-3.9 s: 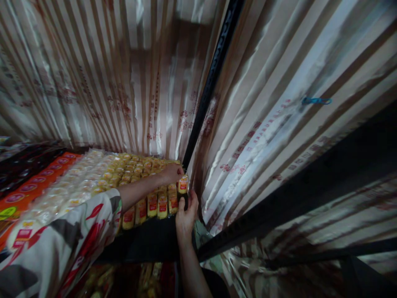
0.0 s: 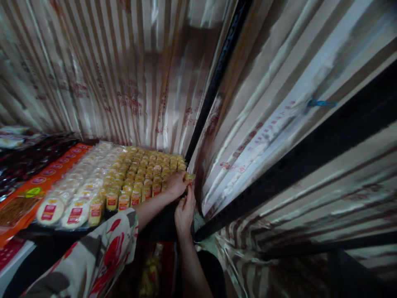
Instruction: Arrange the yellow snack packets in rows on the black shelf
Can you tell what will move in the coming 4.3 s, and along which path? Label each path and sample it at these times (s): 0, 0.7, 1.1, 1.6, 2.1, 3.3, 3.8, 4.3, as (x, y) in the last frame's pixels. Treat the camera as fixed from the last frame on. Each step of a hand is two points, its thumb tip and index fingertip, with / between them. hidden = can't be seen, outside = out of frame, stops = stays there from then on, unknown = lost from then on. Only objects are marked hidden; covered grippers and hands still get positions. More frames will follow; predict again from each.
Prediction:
yellow snack packet with red label: (189, 178) (185, 179) (184, 183) (182, 187) stops
left hand: (187, 181)/(188, 177) (183, 180)/(187, 178) (142, 191)/(146, 182) (98, 209)/(92, 198) (153, 198)/(149, 185) (191, 180)/(191, 180) unknown
right hand: (184, 200)/(189, 185) (181, 198)/(183, 185) (180, 199)/(180, 188) (162, 207)/(159, 195) (157, 209)/(159, 195) (180, 203)/(186, 191) (178, 202)/(184, 190) (180, 203)/(181, 189)

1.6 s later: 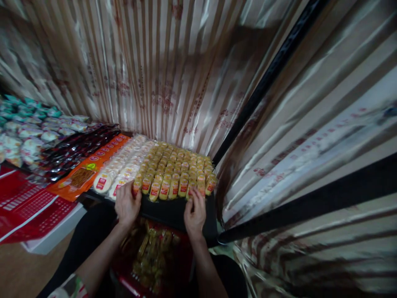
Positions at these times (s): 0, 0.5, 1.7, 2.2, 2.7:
left hand: (138, 190)/(134, 181) (185, 192)/(182, 179) (220, 183)/(220, 183) unknown
right hand: (191, 202)/(189, 191) (186, 202)/(189, 190) (206, 203)/(212, 193) (204, 202)/(211, 191) (206, 203)/(208, 190)

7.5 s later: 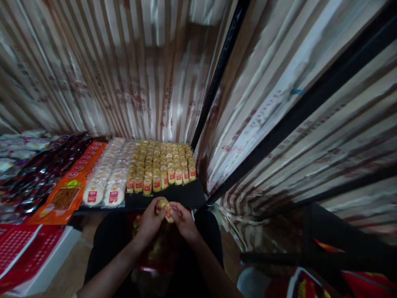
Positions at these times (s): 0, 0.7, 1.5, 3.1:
yellow snack packet with red label: (167, 210) (186, 150) (198, 153) hidden
left hand: (165, 207)/(164, 200) (186, 151)/(185, 145) (198, 154)/(198, 153) (193, 162)/(196, 160)
right hand: (169, 210)/(166, 206) (195, 166)/(198, 163) stops

